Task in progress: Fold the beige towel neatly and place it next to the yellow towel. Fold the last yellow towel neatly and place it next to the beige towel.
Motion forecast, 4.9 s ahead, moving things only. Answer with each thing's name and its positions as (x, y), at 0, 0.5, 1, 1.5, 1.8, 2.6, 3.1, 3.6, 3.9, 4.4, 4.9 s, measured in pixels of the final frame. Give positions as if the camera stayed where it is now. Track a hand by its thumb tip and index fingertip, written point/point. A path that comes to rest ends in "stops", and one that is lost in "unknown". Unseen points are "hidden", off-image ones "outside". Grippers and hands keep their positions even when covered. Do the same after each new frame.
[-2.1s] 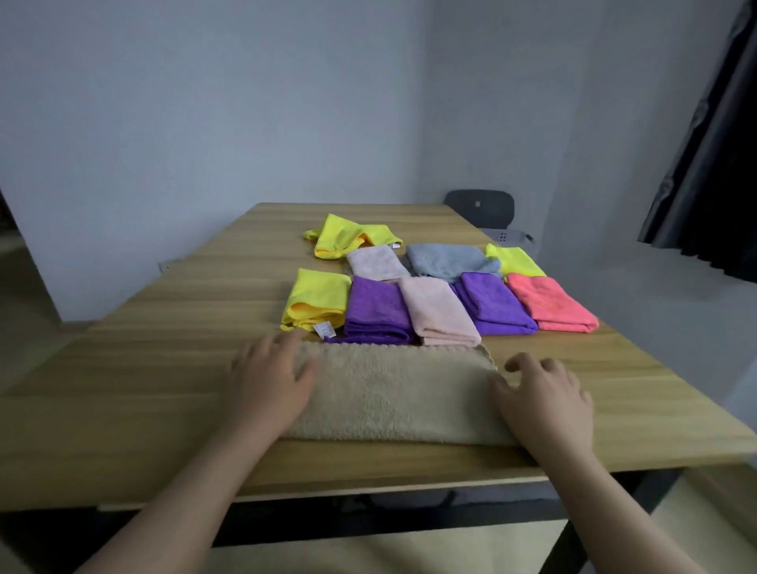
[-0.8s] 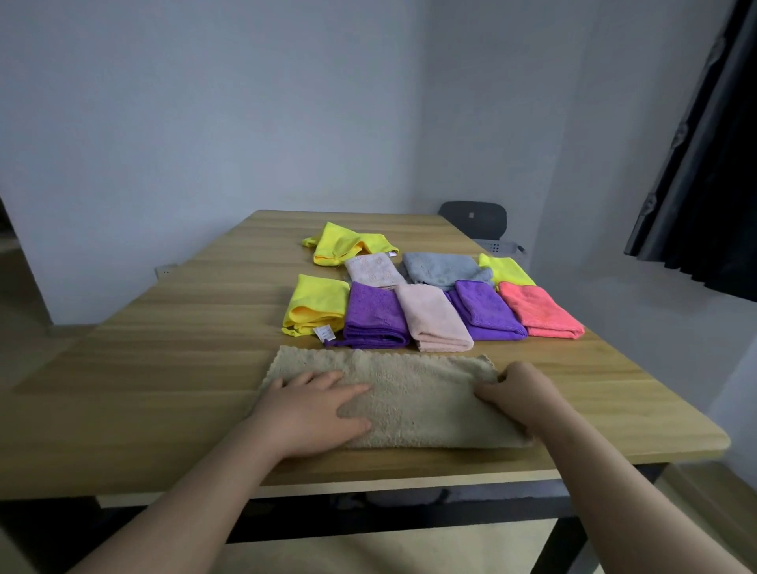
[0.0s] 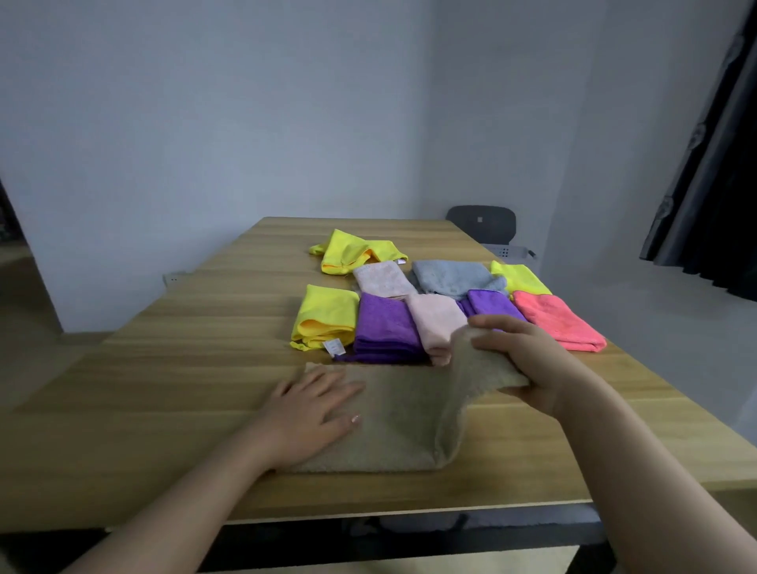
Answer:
beige towel: (408, 414) (322, 415) (341, 408) (356, 411) (369, 424) (306, 245) (337, 272) (321, 272) (333, 277) stops
yellow towel: (357, 252) (357, 252) (357, 252) (357, 252) (357, 252) (357, 252) (357, 252) (357, 252) (357, 249) (358, 252) (363, 227)
left hand: (356, 411)/(364, 375) (301, 342)/(305, 343) (322, 402)/(331, 368) (325, 405)/(314, 374) (343, 407)/(330, 373) (303, 231)/(305, 212) (320, 256)/(318, 239) (353, 280)/(344, 275) (337, 250)/(338, 244) (345, 261)/(343, 261) (350, 195)/(357, 197)
right hand: (469, 342)/(462, 323) (330, 353)/(332, 338) (352, 400)/(350, 383) (386, 385)/(403, 356) (391, 389)/(405, 354) (382, 260)/(387, 249) (388, 273)/(386, 263) (379, 279)/(385, 279) (380, 268)/(382, 266) (381, 271)/(385, 267) (382, 247)/(387, 228)

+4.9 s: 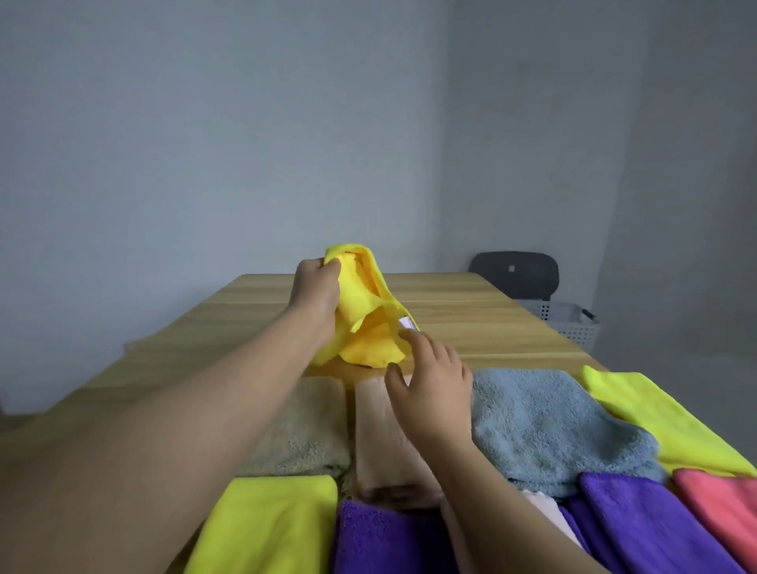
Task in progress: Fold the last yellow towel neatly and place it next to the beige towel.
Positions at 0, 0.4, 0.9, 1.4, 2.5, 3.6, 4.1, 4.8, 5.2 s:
yellow towel: (361, 308) (365, 268) outside outside outside hidden outside outside outside
left hand: (334, 263)/(345, 267) (283, 105)/(296, 117) unknown
right hand: (391, 361)/(400, 321) (335, 303)/(466, 166) unknown

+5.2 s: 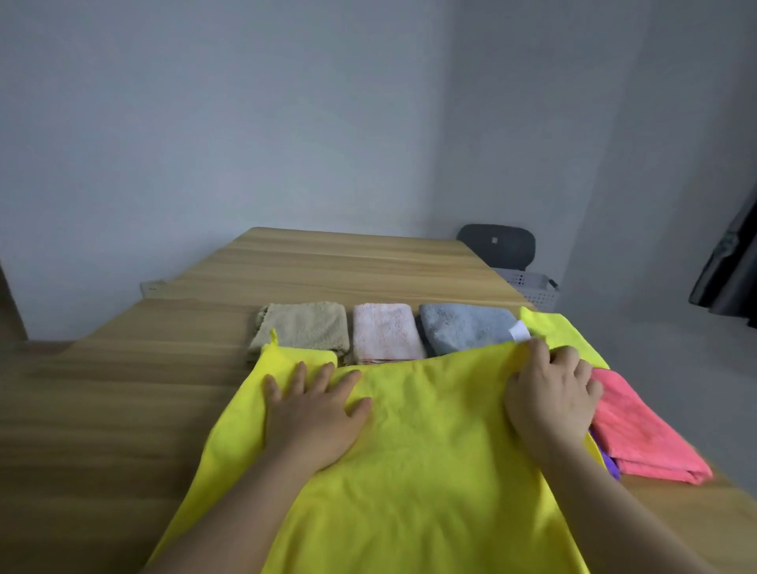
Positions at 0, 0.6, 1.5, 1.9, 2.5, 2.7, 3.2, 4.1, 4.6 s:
yellow towel: (408, 456) (403, 459) (409, 524) (411, 531) (410, 527) (409, 538) (413, 521) (420, 406) (410, 414)
left hand: (367, 393)/(355, 362) (361, 400)/(344, 362) outside/(383, 514) outside/(312, 564) outside outside (159, 570)/(172, 559) (297, 355)/(289, 336) (275, 349)/(269, 359)
right hand: (532, 382)/(537, 356) (445, 385)/(470, 364) outside/(441, 517) outside outside outside outside (575, 342)/(578, 342) (551, 371)/(550, 372)

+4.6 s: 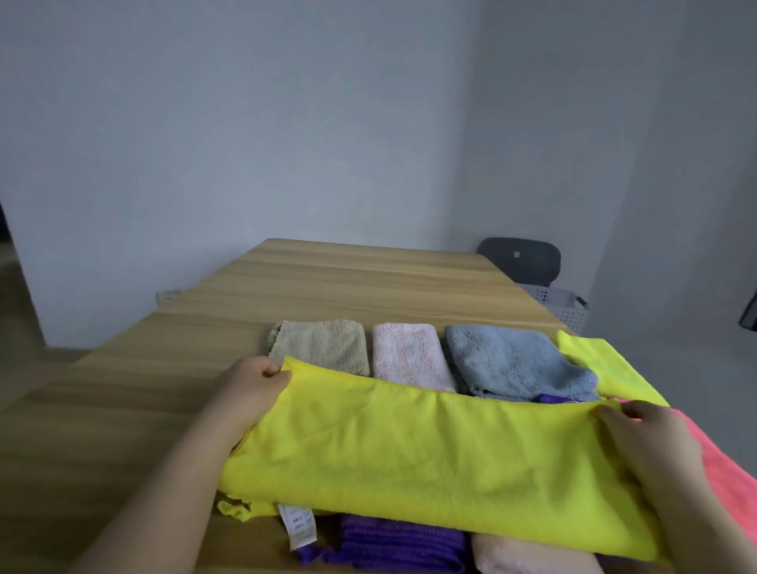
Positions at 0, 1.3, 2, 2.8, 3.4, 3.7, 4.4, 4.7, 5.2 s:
yellow towel: (438, 456) (439, 450) (454, 458) (374, 446) (332, 439) (330, 443) (346, 444) (351, 439) (354, 444)
left hand: (287, 374)/(279, 386) (297, 345)/(280, 363) (449, 453)/(441, 407) (320, 346)/(338, 369) (285, 368)/(293, 310) (261, 391)/(285, 392) (296, 405)/(303, 365) (291, 413)/(301, 380) (379, 437)/(375, 388)
right hand: (603, 410)/(600, 410) (603, 398)/(601, 414) (616, 422)/(612, 410) (401, 326)/(397, 288) (379, 393)/(379, 377) (375, 515)/(369, 459) (405, 418)/(424, 407) (444, 406)/(439, 398) (438, 410)/(436, 365)

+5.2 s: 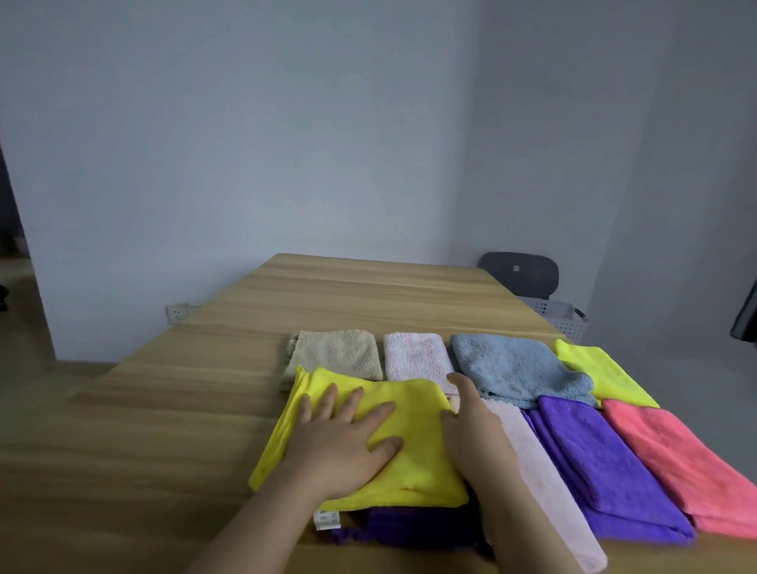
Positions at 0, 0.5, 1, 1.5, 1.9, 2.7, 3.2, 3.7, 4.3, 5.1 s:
yellow towel: (373, 440) (368, 440) (330, 424) (314, 421) (317, 422) (316, 436) (265, 403) (231, 424) stops
left hand: (396, 433)/(390, 390) (391, 428)/(386, 379) (308, 370)/(319, 394) (297, 387)/(315, 373) (291, 420)/(318, 391) (359, 426)/(351, 379) (257, 363)/(270, 376) (280, 421)/(280, 389) (287, 396)/(289, 375) outside/(363, 504)
right hand: (449, 409)/(446, 368) (424, 431)/(410, 363) (346, 373)/(359, 320) (356, 397)/(356, 366) (362, 404)/(359, 382) (389, 425)/(386, 389) (383, 421)/(383, 391) (383, 421)/(379, 390) (377, 417)/(375, 389) outside

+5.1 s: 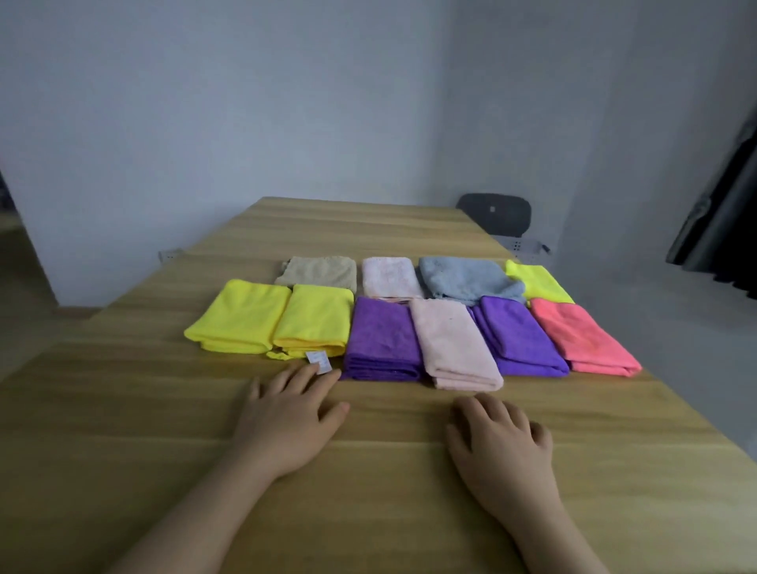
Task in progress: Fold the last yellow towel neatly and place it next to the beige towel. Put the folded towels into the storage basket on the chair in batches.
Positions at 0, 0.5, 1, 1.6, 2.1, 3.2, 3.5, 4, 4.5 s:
purple towel: (518, 336) (518, 336) (518, 336) (518, 333) (524, 355) (750, 306) (648, 263) (544, 226) (503, 227)
coral pink towel: (584, 337) (584, 337) (584, 337) (561, 348) (576, 362) outside (711, 276) (578, 240) (527, 240)
left hand: (346, 395)/(341, 359) (346, 404)/(336, 372) (393, 377)/(400, 343) (511, 351)/(504, 337) (533, 361)/(472, 349) (737, 295)/(714, 295) (642, 257)/(626, 259) (541, 224)/(531, 226) (501, 224)/(490, 229)
right hand: (445, 416)/(450, 397) (436, 431)/(454, 445) (481, 480)/(493, 449) (587, 349)/(589, 337) (580, 348)/(581, 357) outside (710, 274)/(715, 268) (579, 233)/(578, 236) (529, 232)/(529, 239)

